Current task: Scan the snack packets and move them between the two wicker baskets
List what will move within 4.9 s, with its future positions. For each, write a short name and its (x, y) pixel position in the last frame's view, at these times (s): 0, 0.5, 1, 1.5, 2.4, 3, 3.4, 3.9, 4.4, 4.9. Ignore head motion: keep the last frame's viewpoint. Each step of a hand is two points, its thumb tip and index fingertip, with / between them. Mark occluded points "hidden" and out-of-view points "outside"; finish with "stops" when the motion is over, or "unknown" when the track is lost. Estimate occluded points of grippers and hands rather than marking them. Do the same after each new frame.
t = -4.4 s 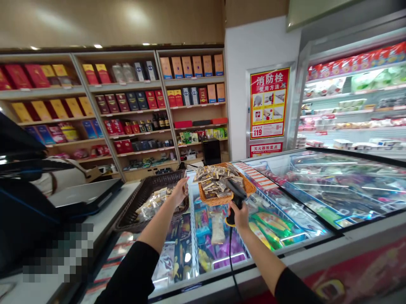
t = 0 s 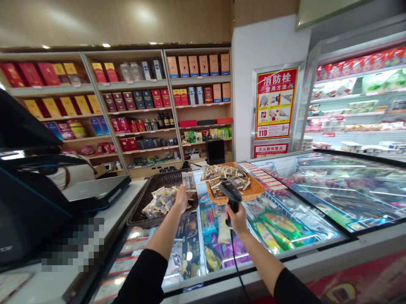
black handheld barcode scanner: (232, 197) (226, 205) (226, 205) (226, 204) (226, 206) (226, 206) (229, 205) (233, 201) (235, 201) (221, 206)
clear snack packet: (188, 181) (204, 188) (204, 189) (204, 188) (204, 187) (204, 186) (201, 189) (210, 202) (216, 199) (203, 187)
left hand: (187, 182)/(192, 183) (203, 191)/(203, 188) (203, 192)/(203, 188) (203, 191)/(203, 188) (202, 190)/(203, 188) (201, 190)/(202, 188) (196, 186)/(194, 181) (210, 204)/(210, 200) (210, 206)/(211, 201) (203, 190)/(202, 191)
right hand: (227, 205)/(230, 208) (220, 213)/(223, 215) (219, 214)/(221, 214) (219, 214)/(220, 216) (220, 215)/(219, 219) (220, 216)/(221, 219) (222, 213)/(224, 216) (221, 207)/(226, 207) (223, 206)/(226, 206) (218, 214)/(220, 216)

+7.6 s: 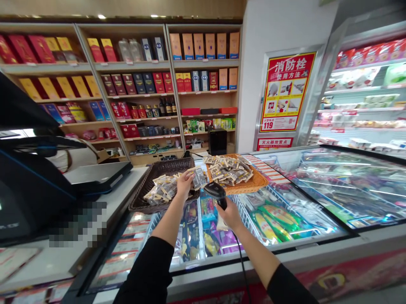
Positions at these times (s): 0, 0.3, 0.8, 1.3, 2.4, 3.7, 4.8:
black handheld barcode scanner: (218, 194) (217, 195) (237, 193) (262, 188) (216, 190) (244, 188) (259, 188)
clear snack packet: (199, 178) (199, 178) (189, 182) (187, 182) hidden hidden hidden
clear snack packet: hidden hidden hidden hidden (194, 174) (191, 177) (186, 181)
left hand: (196, 175)/(194, 171) (196, 175)/(194, 170) (185, 180)/(185, 170) (220, 171)/(218, 168) (195, 181)/(195, 178) (192, 177)/(195, 170) (219, 175)/(215, 173)
right hand: (217, 204)/(218, 203) (216, 205)/(217, 204) (231, 197)/(235, 201) (256, 186)/(258, 191) (211, 198)/(213, 199) (238, 191)/(240, 193) (252, 191)/(255, 193)

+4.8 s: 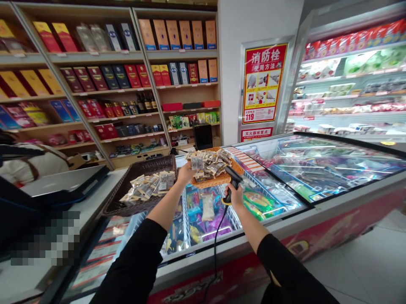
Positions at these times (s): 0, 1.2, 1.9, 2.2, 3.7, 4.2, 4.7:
black handheld barcode scanner: (233, 179) (198, 190) (230, 178) (237, 178) (201, 187) (208, 187) (211, 186)
clear snack packet: (197, 164) (185, 176) hidden hidden hidden hidden hidden
clear snack packet: hidden hidden hidden hidden (185, 173) (181, 171) (159, 171)
left hand: (197, 171)/(194, 169) (182, 181)/(183, 180) (173, 177)/(172, 167) (210, 169)/(211, 165) (181, 174)/(184, 173) (178, 173)/(180, 172) (156, 174)/(152, 170)
right hand: (228, 183)/(231, 184) (192, 198)/(194, 198) (224, 183)/(227, 186) (232, 181)/(234, 184) (198, 197)/(200, 196) (204, 195)/(207, 196) (206, 193)/(210, 196)

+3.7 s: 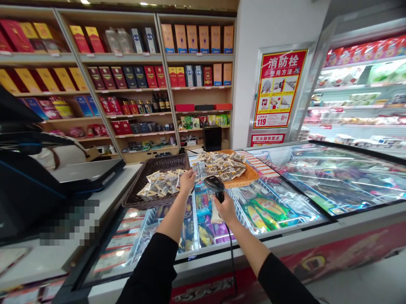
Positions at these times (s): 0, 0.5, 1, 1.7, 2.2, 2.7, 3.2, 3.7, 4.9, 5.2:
black handheld barcode scanner: (216, 187) (224, 188) (227, 187) (248, 181) (220, 186) (217, 188) (230, 187) (243, 182) (235, 185) (225, 186)
clear snack packet: (199, 171) (196, 170) (174, 167) hidden hidden hidden hidden hidden hidden hidden
clear snack packet: hidden hidden hidden hidden (196, 170) (199, 170) (182, 166) (178, 182) hidden hidden
left hand: (196, 172)/(198, 171) (193, 171)/(195, 171) (171, 170)/(167, 166) (217, 172)/(212, 168) (198, 171)/(196, 170) (199, 174)/(196, 172) (182, 171)/(176, 162) (220, 175)/(217, 175) (198, 166)/(197, 167) (194, 169)/(196, 167)
right hand: (214, 196)/(214, 195) (219, 195)/(221, 197) (221, 193)/(224, 197) (242, 184)/(244, 188) (219, 195)/(220, 194) (216, 197)/(216, 194) (225, 192)/(227, 196) (237, 185)/(239, 190) (229, 191)/(231, 193) (221, 196)/(222, 195)

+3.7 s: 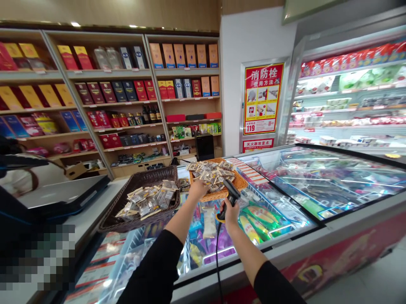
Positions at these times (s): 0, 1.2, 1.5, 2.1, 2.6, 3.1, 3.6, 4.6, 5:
black handheld barcode scanner: (232, 193) (223, 196) (213, 199) (204, 203) (220, 200) (234, 189) (240, 190) (203, 202) (203, 202)
clear snack packet: hidden (184, 185) (183, 182) (182, 186) (172, 183) hidden hidden hidden hidden
left hand: (209, 187)/(207, 187) (184, 179)/(184, 180) (181, 183)/(183, 180) (183, 185)/(183, 181) (169, 186)/(166, 177) (191, 185)/(194, 178) (210, 183)/(214, 176) (180, 185)/(180, 179) (180, 185)/(180, 180)
right hand: (225, 197)/(228, 202) (217, 204)/(219, 206) (209, 211)/(210, 209) (202, 213)/(202, 209) (215, 205)/(218, 208) (228, 195)/(232, 197) (236, 194)/(238, 195) (201, 212)/(203, 211) (201, 213)/(202, 211)

